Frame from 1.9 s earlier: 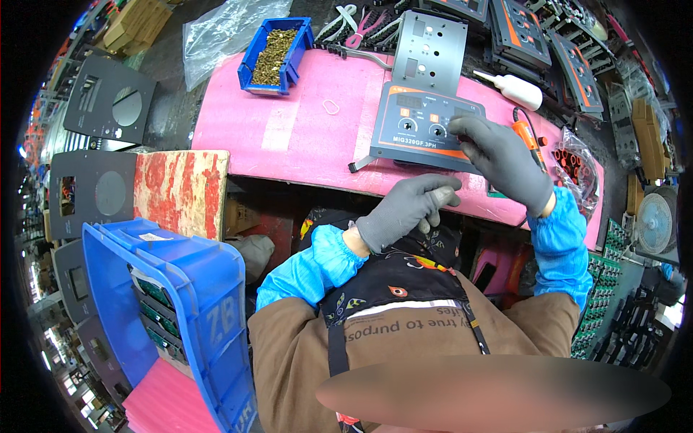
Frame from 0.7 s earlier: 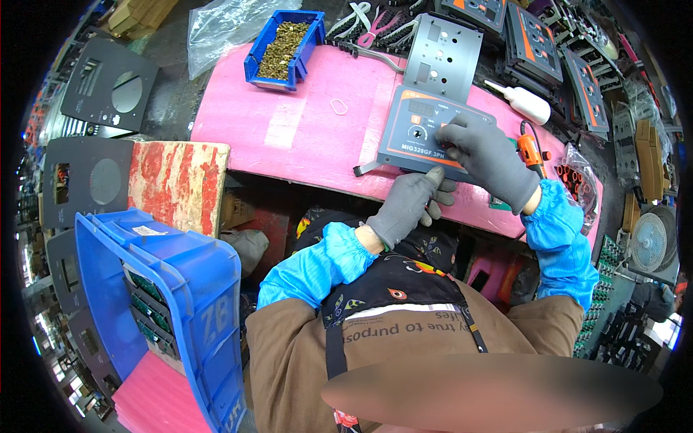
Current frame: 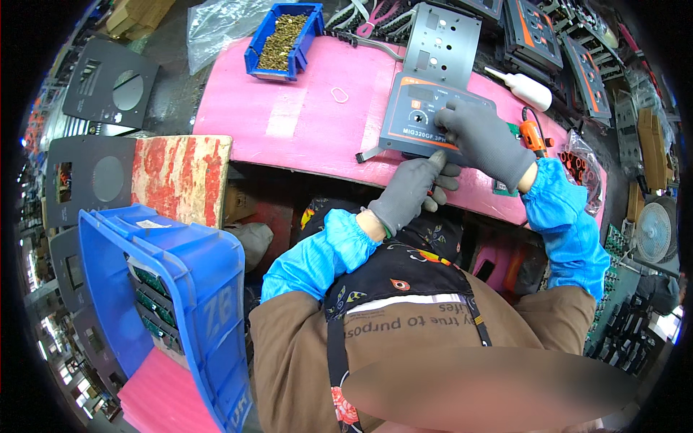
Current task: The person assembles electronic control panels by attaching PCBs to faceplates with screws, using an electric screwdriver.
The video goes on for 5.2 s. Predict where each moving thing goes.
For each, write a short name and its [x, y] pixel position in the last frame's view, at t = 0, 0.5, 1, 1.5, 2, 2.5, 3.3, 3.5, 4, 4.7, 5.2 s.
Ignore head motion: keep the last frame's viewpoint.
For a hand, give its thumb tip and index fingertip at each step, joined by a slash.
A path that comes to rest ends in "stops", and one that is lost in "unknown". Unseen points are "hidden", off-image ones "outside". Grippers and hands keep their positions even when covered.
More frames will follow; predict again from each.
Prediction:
red and black knob: [430, 193] [434, 172] [428, 168] hidden hidden hidden hidden hidden [420, 113] [425, 114] [413, 119]
left hand: [443, 154]/[454, 173] [446, 187]/[447, 157] [450, 185]/[436, 145] [393, 119]/[390, 112] [398, 105]/[395, 102] [398, 105]/[397, 104] [395, 105]/[396, 102] [395, 104]/[396, 103] [393, 104]/[395, 105] [397, 97]/[399, 92] [387, 104]/[390, 98]
right hand: [452, 135]/[445, 124] [466, 152]/[452, 125] [455, 163]/[444, 144] [437, 125]/[426, 105] [430, 123]/[418, 111] [430, 122]/[420, 114] [429, 124]/[419, 114] [417, 112]/[427, 104] [420, 115]/[427, 108] [427, 125]/[431, 93] [408, 127]/[427, 115]

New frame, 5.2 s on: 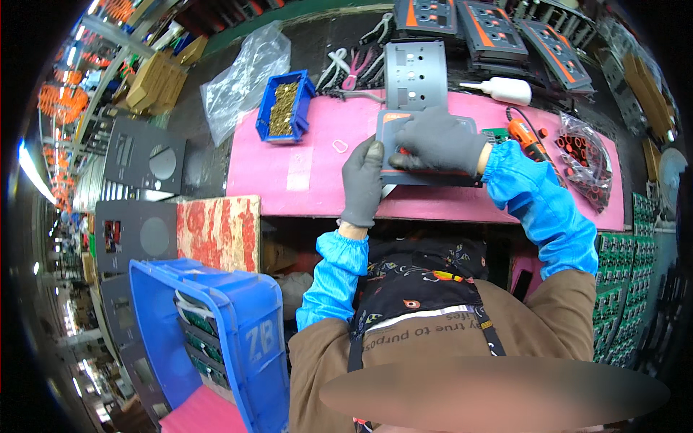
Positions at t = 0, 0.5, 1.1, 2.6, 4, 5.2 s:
grey control panel with fitted circuit board: [429, 147] [434, 146] [442, 145] [440, 140] [190, 385] [220, 385]
left hand: [377, 144]/[381, 138] [382, 144]/[388, 138] [388, 143]/[393, 139] [389, 140]/[393, 133] [207, 399]/[204, 398] [223, 406]/[218, 404]
right hand: [399, 160]/[415, 145] [400, 133]/[400, 128] [417, 154]/[404, 144] [417, 152]/[398, 140] [421, 209]/[412, 189] [449, 247]/[448, 244]

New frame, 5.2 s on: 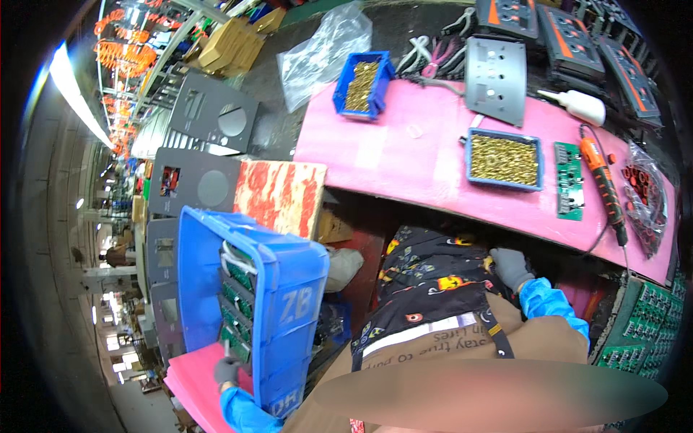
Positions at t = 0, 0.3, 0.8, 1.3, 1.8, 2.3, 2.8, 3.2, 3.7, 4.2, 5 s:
grey control panel with fitted circuit board: [236, 344] [215, 360] stops
grey metal faceplate: [496, 79] [496, 79] [479, 69] [463, 54] [404, 139] [384, 188] [428, 180] [479, 204] [488, 205] [505, 144] [487, 167]
green circuit board: [570, 181] [570, 181] [570, 181] [570, 181] [556, 181] [575, 192] [501, 195] [506, 184] [513, 169] [519, 152] [488, 156]
left hand: [233, 365]/[229, 362] [143, 301]/[133, 287] [441, 49]/[425, 41] [432, 34]/[424, 40] [355, 148]/[352, 140] [348, 210]/[347, 189] [383, 183]/[381, 154] [454, 192]/[448, 162] [466, 194]/[453, 164] [433, 130]/[441, 113] [451, 173]/[444, 132]
right hand: [492, 260]/[492, 257] [480, 263]/[479, 256] [529, 304]/[540, 288] [570, 218]/[582, 200] [558, 189]/[563, 173] [583, 205]/[576, 185] [515, 213]/[507, 173] [499, 220]/[489, 198] [517, 210]/[498, 199] [528, 209]/[529, 162] [494, 191]/[478, 163]

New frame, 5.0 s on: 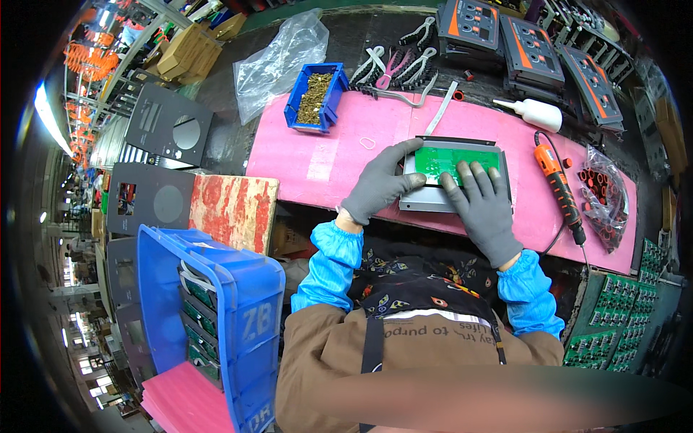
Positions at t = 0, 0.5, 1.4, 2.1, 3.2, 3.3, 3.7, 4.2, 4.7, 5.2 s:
orange electric screwdriver: [559, 188] [559, 188] [555, 180] [574, 185] [622, 277] [618, 270] [603, 136] [594, 125] [588, 111] [561, 81]
left hand: [422, 181]/[416, 144] [334, 108]/[327, 91] [308, 88]/[317, 77] [354, 95]/[371, 99] [485, 157]/[490, 187] [481, 150]/[488, 178] [452, 135]/[460, 127] [454, 127]/[462, 129] [454, 128]/[464, 131] [459, 133]/[469, 134]
right hand: [461, 198]/[447, 173] [503, 201]/[521, 174] [564, 199]/[572, 186] [568, 190]/[583, 171] [622, 306]/[665, 225] [621, 289]/[650, 215] [581, 119]/[602, 97] [570, 108]/[589, 84] [565, 94]/[571, 78] [530, 76]/[537, 66]

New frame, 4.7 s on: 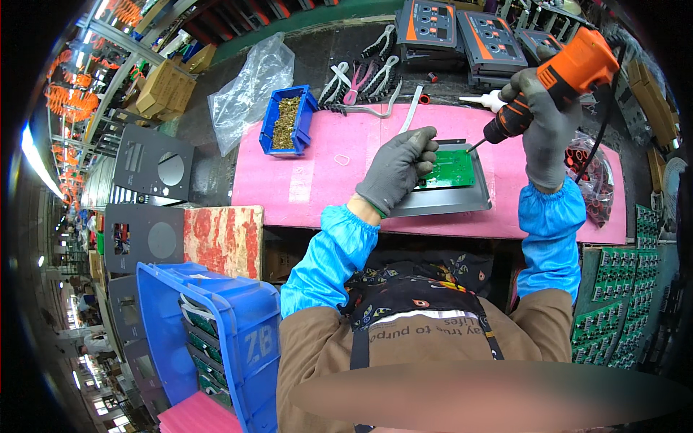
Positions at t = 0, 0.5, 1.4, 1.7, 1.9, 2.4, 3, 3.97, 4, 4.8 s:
orange electric screwdriver: [550, 90] [518, 66] [586, 170] [588, 178] [601, 156] [569, 134] [555, 121] [568, 167] [568, 167] [487, 81]
left hand: [421, 132]/[433, 133] [427, 136]/[438, 135] [417, 123]/[439, 140] [424, 127]/[446, 143] [417, 137]/[427, 126] [425, 135]/[434, 136] [431, 140]/[439, 140] [405, 123]/[426, 144] [405, 124]/[426, 144] [390, 183]/[395, 159]
right hand: [523, 78]/[528, 60] [485, 67]/[492, 56] [583, 165]/[585, 99] [605, 182]/[588, 129] [592, 145]/[582, 105] [540, 129]/[551, 92] [517, 131]/[526, 84] [596, 169]/[561, 114] [596, 173]/[561, 114] [469, 66]/[464, 46]

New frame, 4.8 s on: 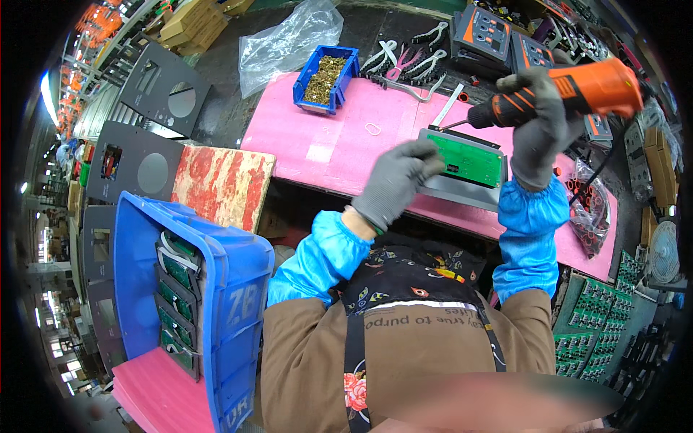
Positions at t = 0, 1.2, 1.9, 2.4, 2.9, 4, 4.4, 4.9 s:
orange electric screwdriver: [552, 99] [473, 48] [598, 193] [587, 195] [542, 125] [496, 80] [591, 126] [539, 175]
left hand: [423, 163]/[430, 142] [473, 156]/[481, 157] [445, 135]/[468, 153] [424, 124]/[451, 137] [373, 73]/[357, 53] [443, 186]/[454, 137] [439, 167]/[444, 126] [387, 86]/[378, 79]
right hand: [545, 82]/[541, 65] [437, 50]/[440, 38] [616, 203]/[598, 154] [603, 215]/[610, 133] [521, 111]/[530, 80] [445, 97]/[454, 64] [574, 120]/[572, 105] [531, 183]/[547, 167]

